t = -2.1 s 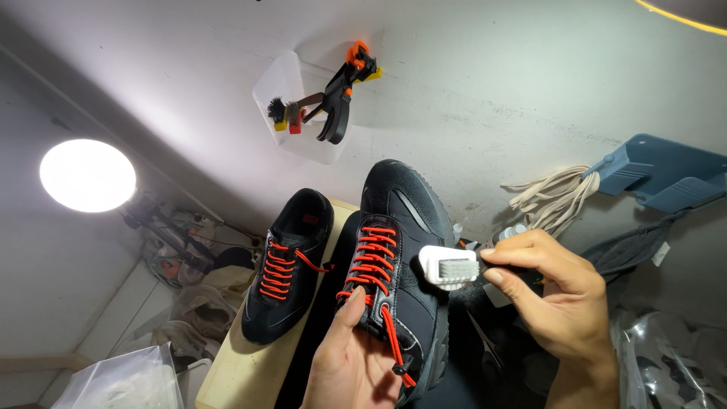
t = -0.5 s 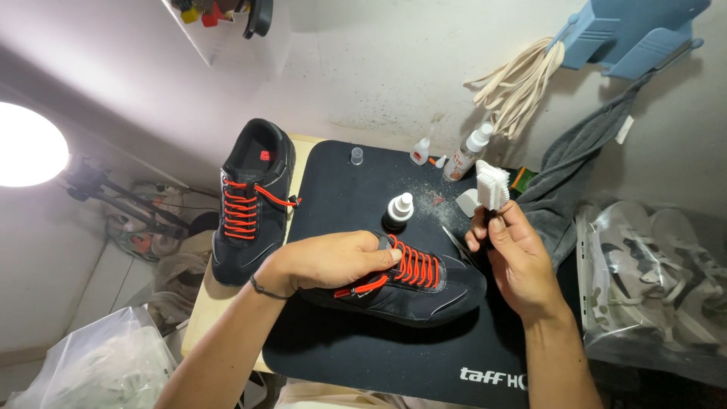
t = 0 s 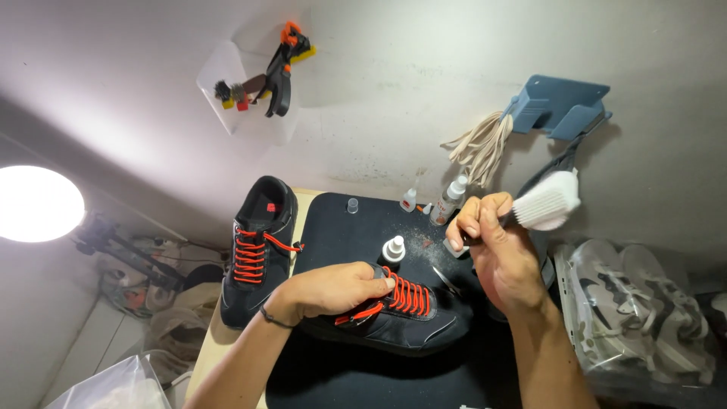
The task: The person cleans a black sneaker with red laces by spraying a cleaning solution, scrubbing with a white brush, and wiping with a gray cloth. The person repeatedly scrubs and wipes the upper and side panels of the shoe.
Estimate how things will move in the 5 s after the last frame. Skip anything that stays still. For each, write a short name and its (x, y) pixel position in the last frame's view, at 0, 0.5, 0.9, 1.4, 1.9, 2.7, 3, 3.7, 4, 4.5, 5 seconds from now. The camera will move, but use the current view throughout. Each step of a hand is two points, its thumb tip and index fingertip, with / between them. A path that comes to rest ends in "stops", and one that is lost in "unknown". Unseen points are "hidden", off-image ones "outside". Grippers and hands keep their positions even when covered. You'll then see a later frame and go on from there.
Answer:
black sneaker with red laces: (392, 312) (394, 228) (407, 198) (409, 202) (385, 308) (370, 320) (366, 324) (375, 319) stops
white brush with black handle: (541, 204) outside outside outside (525, 203) (448, 292) (447, 297) (418, 330) (387, 342) (418, 320) (434, 299)
left hand: (389, 288)/(357, 310) (401, 181)/(337, 199) (420, 148)/(382, 166) (420, 152)/(389, 179) (386, 267)/(359, 286) (391, 288)/(357, 302) (368, 313)/(336, 307) (373, 305)/(347, 302) stops
right hand: (490, 209)/(479, 223) outside/(562, 14) outside outside (462, 208)/(465, 227) (451, 311)/(459, 295) (455, 318)/(459, 303) (445, 335)/(444, 324) (419, 337)/(414, 330) (447, 317)/(443, 306) (461, 300)/(459, 294)

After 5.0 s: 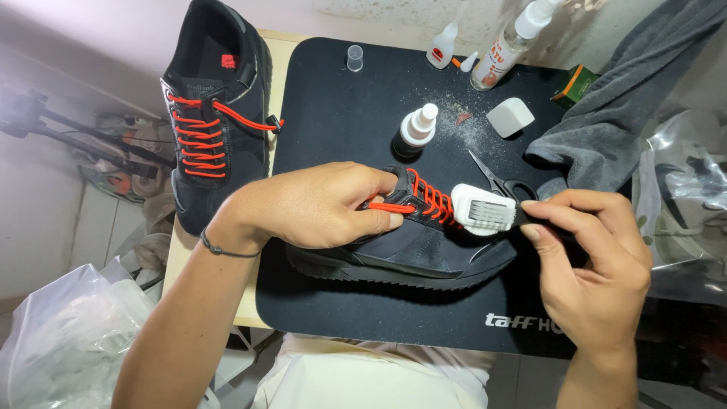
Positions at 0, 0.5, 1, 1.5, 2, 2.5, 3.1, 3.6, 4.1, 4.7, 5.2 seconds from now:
black sneaker with red laces: (402, 236) (417, 233) (417, 233) (420, 231) (425, 229) (432, 235) (418, 248) stops
white brush with black handle: (488, 211) (414, 298) (444, 268) (442, 257) (444, 258) (409, 289) (477, 239) (474, 233) (414, 304) (416, 276) (434, 271)
left hand: (398, 219)/(360, 218) (405, 219)/(367, 217) (405, 224)/(374, 225) (409, 219)/(371, 217) (410, 220)/(375, 213) (416, 225)/(389, 226) (417, 223)/(375, 219) (413, 225)/(374, 218) (416, 228)/(382, 229) stops
right hand: (531, 215)/(531, 206) (461, 302)/(455, 293) (478, 283)/(485, 274) (478, 277)/(481, 264) (480, 281)/(485, 266) (454, 295)/(449, 285) (514, 225)/(505, 215) (516, 214)/(502, 200) (453, 271)/(433, 273) (459, 248)/(442, 241) (476, 242)/(460, 232)

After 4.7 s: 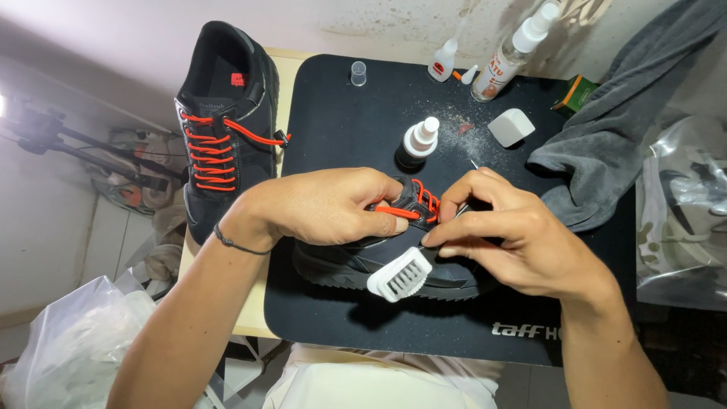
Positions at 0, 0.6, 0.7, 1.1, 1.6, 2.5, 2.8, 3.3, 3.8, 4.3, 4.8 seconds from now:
white brush with black handle: (404, 272) (422, 267) (419, 261) (434, 256) (465, 203) (432, 265) (470, 226) (485, 210) (466, 217) (441, 237) (405, 270)
right hand: (446, 245)/(429, 238) (462, 238)/(445, 229) (458, 234)/(439, 232) (474, 236)/(460, 222) (501, 188)/(492, 178) (467, 236)/(451, 234) (509, 206)/(498, 192) (521, 192)/(512, 179) (502, 197)/(489, 189) (476, 213)/(463, 202) (442, 240)/(426, 238)

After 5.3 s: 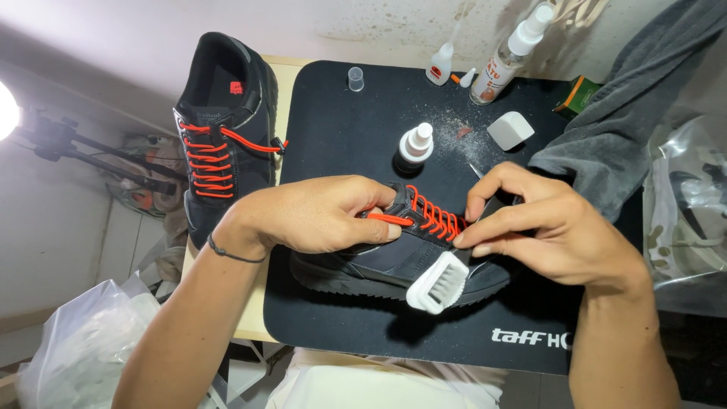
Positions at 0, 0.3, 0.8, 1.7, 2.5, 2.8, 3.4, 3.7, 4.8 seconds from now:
black sneaker with red laces: (406, 251) (408, 252) (408, 252) (405, 255) (405, 254) (410, 257) (445, 251) (466, 251) (509, 249)
white brush with black handle: (442, 278) (466, 222) (437, 242) (467, 234) (415, 278) (479, 199) (566, 91) (591, 83) (591, 82)
left hand: (400, 232)/(380, 243) (400, 232)/(367, 239) (396, 236)/(363, 235) (395, 235)/(362, 236) (397, 239)/(370, 244) (397, 238)/(374, 247) (401, 264)/(410, 270) (429, 260)/(450, 251) (477, 277)/(478, 272)
right hand: (473, 248)/(458, 241) (503, 200)/(489, 193) (472, 216)/(456, 208) (503, 212)/(492, 198) (453, 245)/(439, 239) (515, 185)/(507, 172) (564, 139)/(519, 137) (575, 133)/(535, 128) (567, 136)/(532, 123)

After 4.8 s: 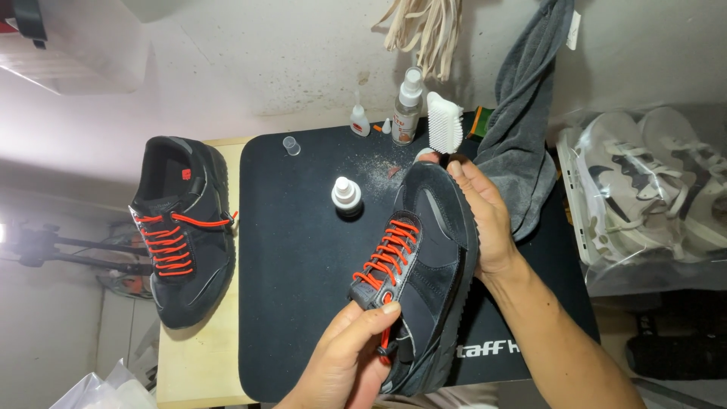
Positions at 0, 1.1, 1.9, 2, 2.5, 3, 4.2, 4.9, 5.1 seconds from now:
black sneaker with red laces: (423, 273) (412, 290) (371, 290) (372, 283) (401, 259) (409, 247) (404, 238) (398, 239) (404, 234)
white brush with black handle: (444, 127) (428, 137) (423, 293) (351, 289) stops
gray cloth: (519, 142) (519, 142) (519, 142) (519, 142) (502, 149) (506, 151) (514, 194) (513, 182) (517, 184)
left hand: (397, 304)/(402, 298) (369, 305)/(380, 292) (340, 310)/(320, 310) (346, 297)/(332, 293) (373, 265)/(358, 254) (384, 258)/(386, 236) (386, 263)/(371, 257) (382, 282)/(396, 269) (394, 287)/(401, 293)
right hand: (448, 168)/(421, 162) (436, 168)/(414, 164) (419, 268)/(416, 257) (446, 231)/(450, 235) (508, 201)/(526, 207) (453, 208)/(459, 171) (443, 305)/(441, 304) (508, 243)/(507, 234) (516, 248)/(498, 239)

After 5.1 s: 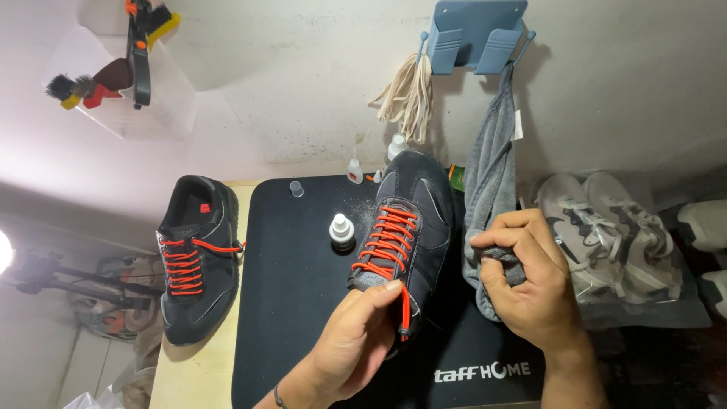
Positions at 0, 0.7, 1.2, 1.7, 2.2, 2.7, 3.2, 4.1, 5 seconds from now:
black sneaker with red laces: (407, 241) (419, 249) (421, 251) (414, 246) (416, 251) (417, 263) (411, 271) (380, 247) (319, 220)
gray cloth: (491, 204) (488, 194) (499, 199) (492, 205) (498, 199) (503, 198) (494, 186) (476, 168) (458, 187)
left hand: (399, 282)/(404, 289) (431, 303)/(456, 271) (425, 302)/(447, 267) (414, 290)/(450, 267) (420, 301)/(445, 271) (433, 316)/(449, 339) (441, 324)/(451, 318) (338, 259)/(376, 234) (247, 266)/(232, 288)
right hand: (492, 251)/(478, 242) (448, 269)/(436, 264) (454, 285)/(443, 275) (451, 296)/(438, 283) (448, 270)/(438, 268) (458, 247)/(458, 243) (442, 255)/(429, 252) (464, 215)/(465, 200) (372, 249)/(367, 209)

